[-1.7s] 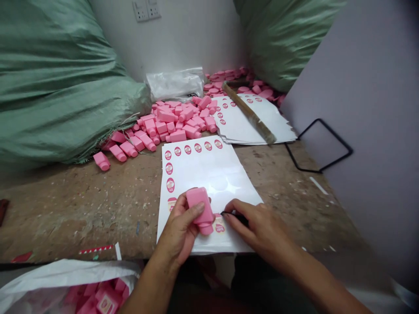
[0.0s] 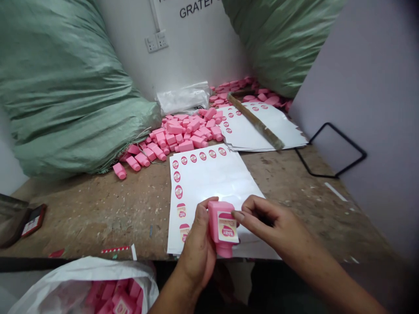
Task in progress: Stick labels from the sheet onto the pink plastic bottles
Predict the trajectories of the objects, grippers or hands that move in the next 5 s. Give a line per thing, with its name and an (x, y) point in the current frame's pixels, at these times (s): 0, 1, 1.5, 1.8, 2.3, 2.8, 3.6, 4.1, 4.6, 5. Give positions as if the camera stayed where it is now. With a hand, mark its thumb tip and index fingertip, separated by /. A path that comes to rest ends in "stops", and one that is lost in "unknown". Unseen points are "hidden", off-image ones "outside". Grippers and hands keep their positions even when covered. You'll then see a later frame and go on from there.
pink plastic bottle: (222, 228) (227, 238) (121, 302) stops
pink plastic bottle: (119, 171) (119, 171) (119, 171) (119, 167) (176, 201) (198, 208) (197, 206) (197, 206) (213, 216) (219, 226)
black pen-shaped tool: hidden (251, 212) (242, 212) (254, 217) (238, 226) (235, 223) (233, 221) (241, 217) (244, 217) (247, 217)
pink and cream label: (227, 228) (228, 233) (121, 304) stops
pink and cream label: (213, 229) (213, 229) (213, 229) (213, 229) (213, 229) (213, 229) (213, 229) (216, 225) (225, 220) (223, 226)
left hand: (202, 203)/(217, 200) (256, 253)/(234, 214) (119, 196)/(117, 186) (125, 162)/(120, 162) (177, 192)/(177, 184) (200, 201)/(197, 193) (197, 200)/(196, 191) (198, 198)/(196, 191) (199, 196)/(206, 188) (198, 200)/(213, 194)
right hand: (235, 210)/(251, 225) (231, 214)/(235, 217) (225, 216)/(229, 211) (237, 215)/(237, 218) (227, 221)/(222, 222) (226, 217)/(225, 220) (224, 216)/(226, 220) (220, 214)/(236, 223) (232, 203)/(249, 217) (229, 207)/(244, 222)

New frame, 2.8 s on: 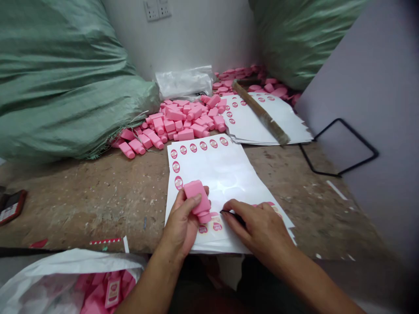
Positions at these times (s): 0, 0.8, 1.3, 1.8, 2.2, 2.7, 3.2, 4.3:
pink plastic bottle: (198, 201) (197, 199) (196, 199) (215, 211) (221, 222) (222, 225) (205, 249) hidden
black pen-shaped tool: (236, 218) (233, 216) (244, 213) (248, 213) (253, 213) (259, 214) (254, 203) (234, 220)
pink and cream label: (217, 222) (217, 222) (216, 220) (231, 217) (228, 223) (225, 218) (207, 247) hidden
left hand: (201, 194)/(198, 185) (198, 193)/(196, 183) (198, 191)/(196, 183) (203, 189)/(208, 180) (201, 194)/(216, 187) (238, 224)/(221, 194) (218, 280)/(208, 221) (126, 152)/(117, 141)
right hand: (227, 211)/(225, 214) (225, 210)/(226, 214) (221, 209)/(238, 218) (241, 199)/(258, 214) (237, 203)/(251, 219) (241, 203)/(250, 214) (229, 203)/(233, 197) (225, 217)/(219, 216)

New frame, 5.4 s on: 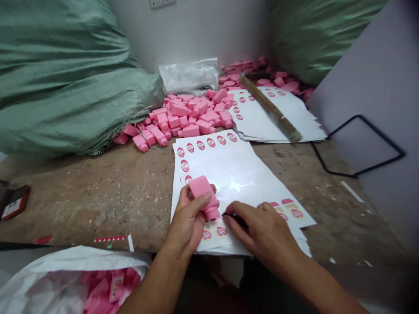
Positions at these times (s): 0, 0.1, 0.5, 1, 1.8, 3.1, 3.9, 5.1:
pink plastic bottle: (204, 196) (203, 196) (199, 195) (209, 201) (235, 218) hidden hidden hidden
pink plastic bottle: (140, 143) (140, 143) (140, 143) (140, 143) (140, 143) (137, 140) (200, 189) (200, 190)
black pen-shaped tool: (238, 221) (239, 220) (235, 221) (247, 217) (273, 209) (246, 221) (235, 225) (231, 224)
white label sheet: (230, 185) (230, 185) (230, 185) (230, 185) (230, 185) (233, 187) (240, 189) (240, 189)
pink and cream label: (221, 228) (221, 228) (221, 228) (244, 220) (236, 215) hidden hidden hidden
left hand: (210, 192)/(200, 182) (209, 192)/(199, 182) (203, 190)/(199, 181) (214, 193)/(206, 180) (227, 200)/(226, 188) (150, 139)/(145, 135) (204, 189)/(203, 180) (201, 186)/(201, 181)
right hand: (230, 214)/(228, 217) (230, 214)/(228, 217) (225, 214)/(230, 219) (248, 202)/(264, 216) (242, 199)/(256, 213) (233, 217)/(230, 220) (228, 218)/(226, 222) (221, 217)/(228, 224)

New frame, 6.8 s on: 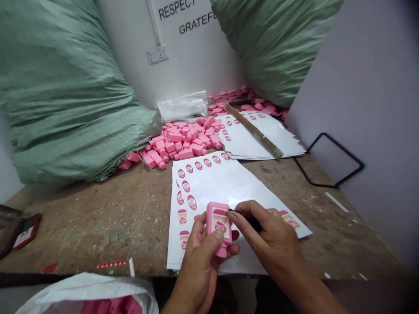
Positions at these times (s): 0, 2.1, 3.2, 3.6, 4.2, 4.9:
pink plastic bottle: (157, 159) (158, 183) (177, 191) stops
black pen-shaped tool: (250, 222) hidden (203, 217) (203, 217) (203, 216) (199, 216)
left hand: (223, 226)/(217, 211) (164, 182)/(161, 176) (178, 185)/(179, 181) (175, 185)/(179, 182) stops

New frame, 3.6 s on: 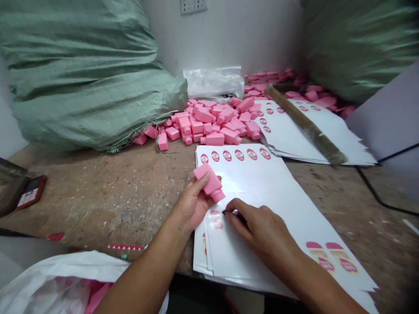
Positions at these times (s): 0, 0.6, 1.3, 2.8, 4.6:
pink plastic bottle: (163, 140) (163, 140) (163, 140) (163, 140) (154, 157)
black pen-shaped tool: (239, 218) (240, 218) (234, 217) (333, 261) (353, 239)
white label sheet: (260, 211) (260, 211) (260, 211) (260, 211) (247, 211)
pink and cream label: (217, 220) (217, 220) (217, 220) (280, 260) hidden
left hand: (208, 174)/(212, 171) (207, 173)/(212, 172) (207, 174)/(211, 172) (299, 263)/(266, 221) (166, 160)/(150, 145)
right hand: (231, 212)/(228, 215) (230, 212)/(227, 214) (223, 210)/(234, 220) (296, 240)/(309, 258) (342, 236)/(327, 226)

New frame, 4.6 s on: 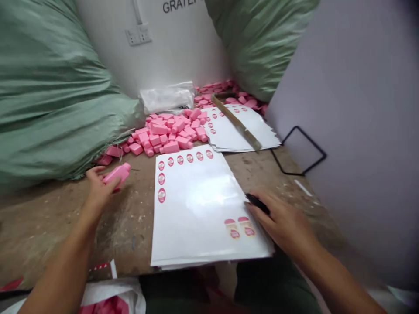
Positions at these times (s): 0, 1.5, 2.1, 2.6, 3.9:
pink plastic bottle: (117, 176) (208, 207) (209, 206) (209, 208) (232, 229)
black pen-shaped tool: (258, 204) (254, 222) (247, 222) (251, 224) (269, 223)
left hand: (125, 177)/(110, 167) (213, 201)/(210, 193) (210, 198)/(209, 191) (211, 199)/(211, 193) (224, 207)/(229, 200)
right hand: (251, 204)/(247, 200) (243, 220)/(244, 225) (236, 219)/(244, 225) (239, 221)/(246, 225) (240, 214)/(250, 228)

